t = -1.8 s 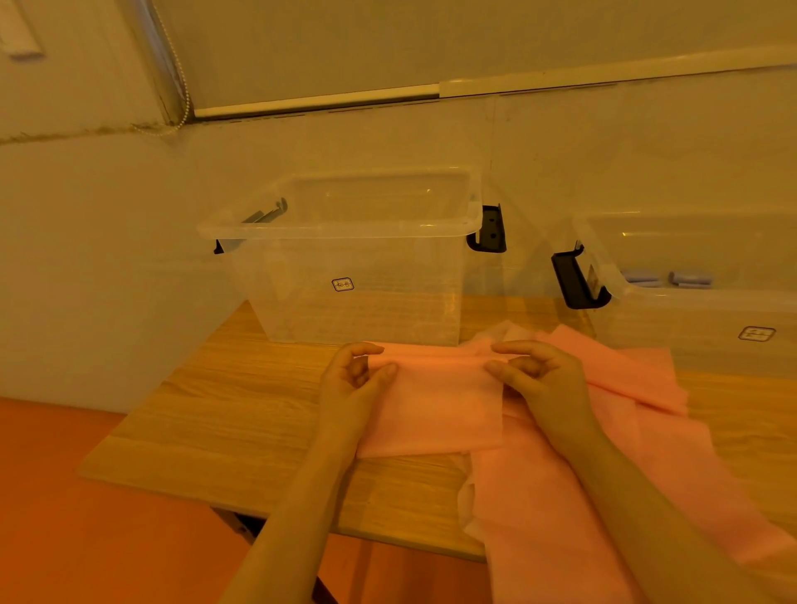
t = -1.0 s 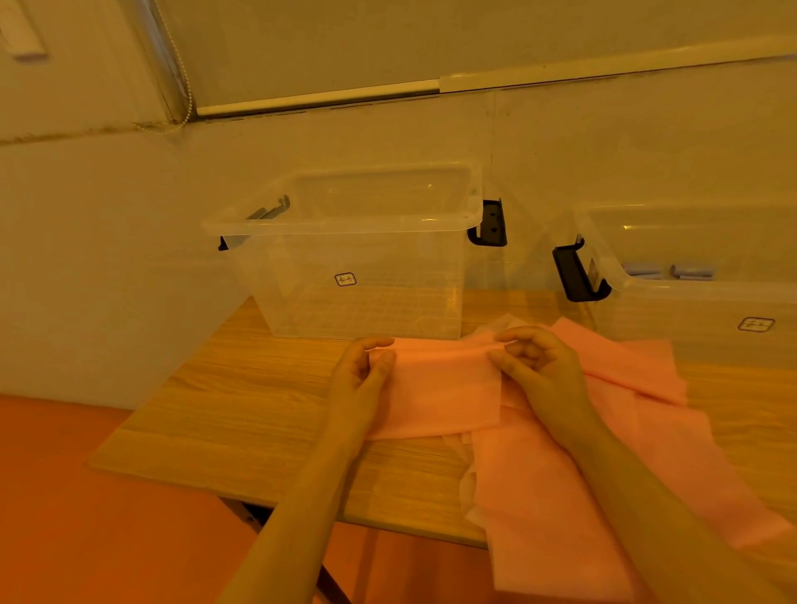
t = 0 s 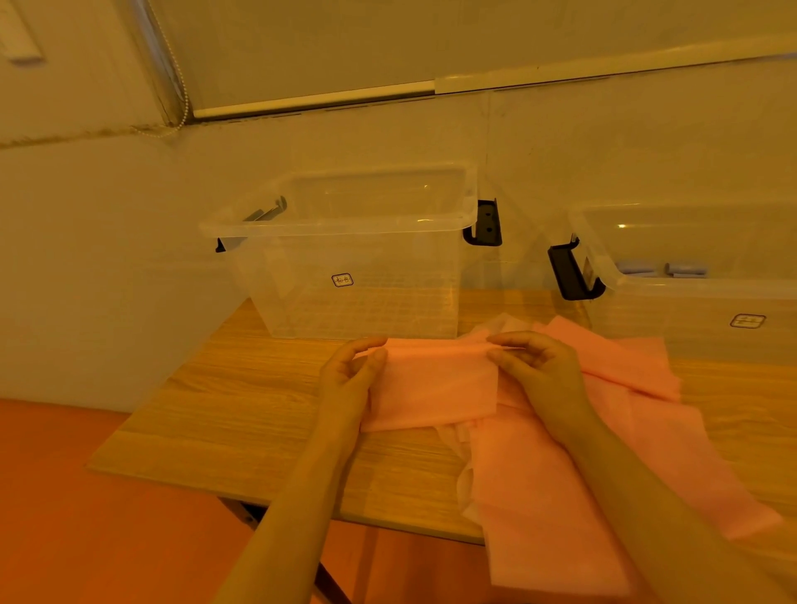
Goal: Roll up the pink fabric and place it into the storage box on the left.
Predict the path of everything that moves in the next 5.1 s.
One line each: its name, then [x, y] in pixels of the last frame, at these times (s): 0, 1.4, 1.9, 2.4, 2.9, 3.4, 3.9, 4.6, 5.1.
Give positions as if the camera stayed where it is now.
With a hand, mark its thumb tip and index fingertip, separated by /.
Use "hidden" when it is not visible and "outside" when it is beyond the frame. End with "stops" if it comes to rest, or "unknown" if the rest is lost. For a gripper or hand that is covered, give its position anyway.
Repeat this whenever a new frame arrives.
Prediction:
left hand: [383, 348]/[384, 338] [390, 360]/[380, 344] [389, 358]/[382, 349] [391, 358]/[382, 347] [397, 363]/[388, 344] [397, 362]/[391, 347] [389, 354]/[388, 346] [393, 354]/[397, 358] [394, 358]/[390, 347]
right hand: [489, 352]/[491, 338] [486, 354]/[489, 343] [483, 357]/[487, 341] [482, 359]/[487, 344] [489, 353]/[489, 338] [486, 356]/[488, 348] [480, 364]/[482, 343] stops

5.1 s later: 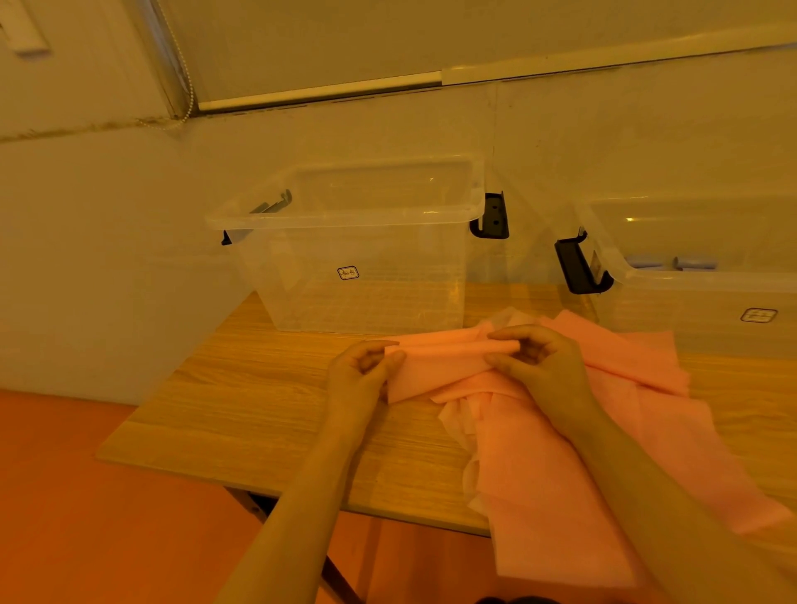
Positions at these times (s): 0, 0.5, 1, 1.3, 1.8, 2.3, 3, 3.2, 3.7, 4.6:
right hand: [489, 360]/[492, 337] [492, 345]/[492, 336] [487, 353]/[491, 335] [491, 348]/[497, 332] [492, 345]/[491, 319] [492, 345]/[491, 331] [492, 347]/[498, 331] [488, 353]/[496, 326] [491, 349]/[497, 332] [491, 349]/[503, 331]

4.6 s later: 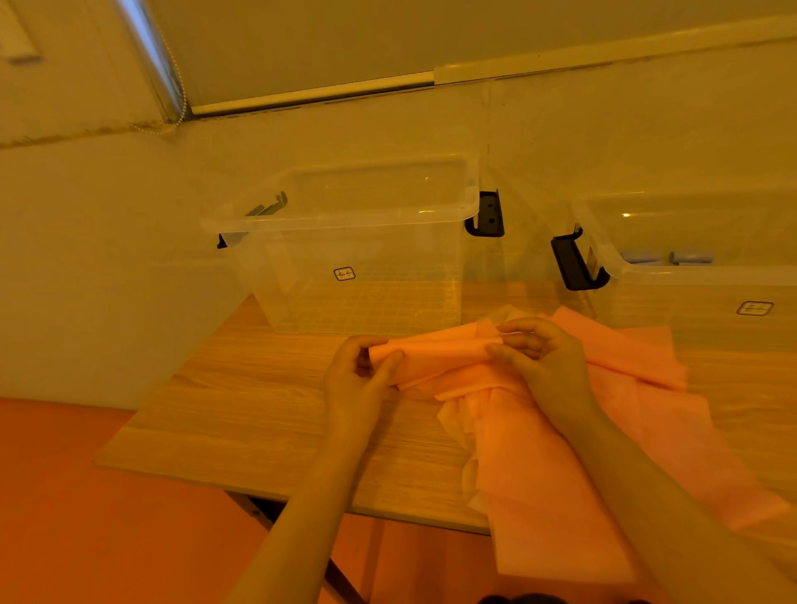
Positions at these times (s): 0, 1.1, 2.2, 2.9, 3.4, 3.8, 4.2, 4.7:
pink fabric strip: [438, 356] [446, 356] [443, 355] [439, 355] [430, 320] [452, 269] [486, 234] [502, 230]
left hand: [398, 353]/[387, 340] [397, 352]/[388, 338] [398, 353]/[393, 338] [393, 353]/[388, 339] [370, 293]/[361, 275] [381, 196]/[374, 176] [410, 131]/[398, 107] [414, 114]/[413, 93]
right hand: [489, 347]/[500, 329] [491, 345]/[498, 324] [488, 351]/[498, 322] [485, 348]/[491, 322] [483, 280]/[490, 252] [530, 194]/[539, 152] [613, 83]/[593, 74] [631, 76]/[621, 50]

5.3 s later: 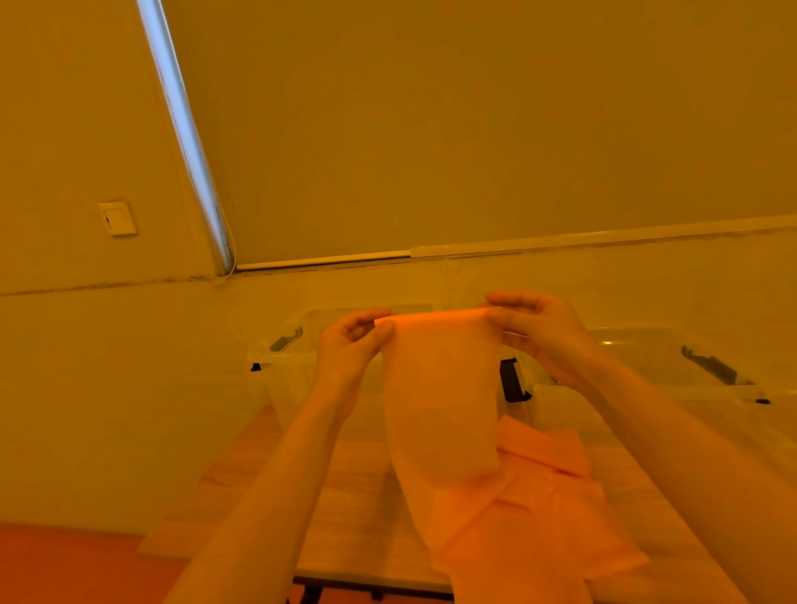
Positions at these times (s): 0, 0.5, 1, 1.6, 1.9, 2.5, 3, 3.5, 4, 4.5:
pink fabric strip: [442, 392] [450, 402] [449, 410] [451, 418] [454, 420] stops
left hand: [388, 323]/[386, 309] [396, 331]/[392, 318] [394, 335]/[390, 325] [394, 338]/[393, 328] [396, 340]/[395, 330] [401, 345]/[401, 332] [403, 347]/[401, 331] [404, 349]/[402, 333] stops
right hand: [492, 313]/[486, 295] [489, 310]/[487, 302] [483, 326]/[483, 314] [484, 328]/[484, 319] [482, 335]/[481, 321] [485, 330]/[484, 322] [481, 337]/[484, 329] [480, 343]/[483, 328] [481, 340]/[480, 331] [480, 345]/[478, 332]

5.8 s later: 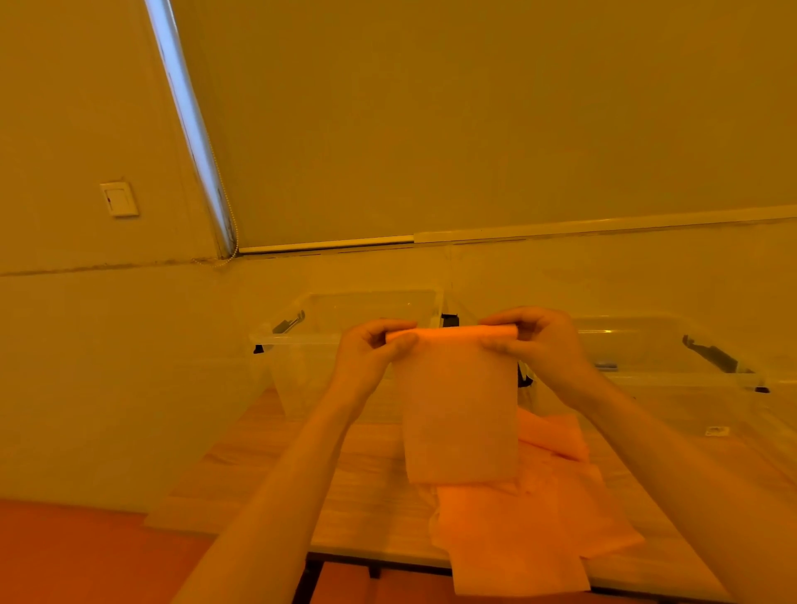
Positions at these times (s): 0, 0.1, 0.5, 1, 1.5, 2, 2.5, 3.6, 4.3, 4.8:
pink fabric strip: [458, 396] [461, 396] [459, 395] [462, 396] [459, 394] [457, 407] [463, 408] [468, 412] [466, 412] [473, 410]
left hand: [414, 333]/[415, 321] [415, 338]/[415, 323] [410, 337]/[410, 324] [414, 344]/[415, 328] [413, 340]/[415, 326] [414, 342]/[414, 327] [414, 346]/[416, 328] [418, 347]/[418, 331] [418, 343]/[417, 331] [421, 351]/[424, 334]

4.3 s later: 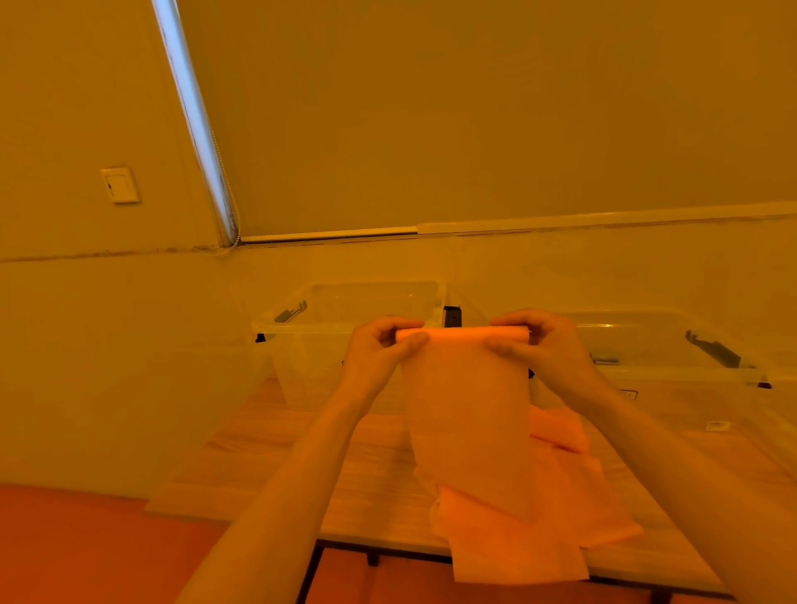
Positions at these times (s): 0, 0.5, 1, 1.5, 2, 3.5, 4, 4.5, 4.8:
pink fabric strip: [470, 402] [476, 400] [473, 397] [473, 395] [474, 397] [481, 406] [477, 406] [484, 411] [486, 413]
left hand: [422, 333]/[421, 320] [425, 341]/[428, 323] [425, 340]/[428, 324] [427, 340]/[427, 324] [429, 339]/[429, 325] [441, 355]/[442, 333] [422, 327]/[430, 337] [441, 349]/[441, 336] [431, 336]/[440, 336]
right hand: [490, 340]/[490, 322] [492, 333]/[491, 322] [492, 339]/[492, 324] [491, 343]/[491, 323] [490, 344]/[491, 325] [498, 336]/[494, 339] [482, 360]/[486, 341] [501, 331]/[497, 340] [490, 353]/[496, 333]

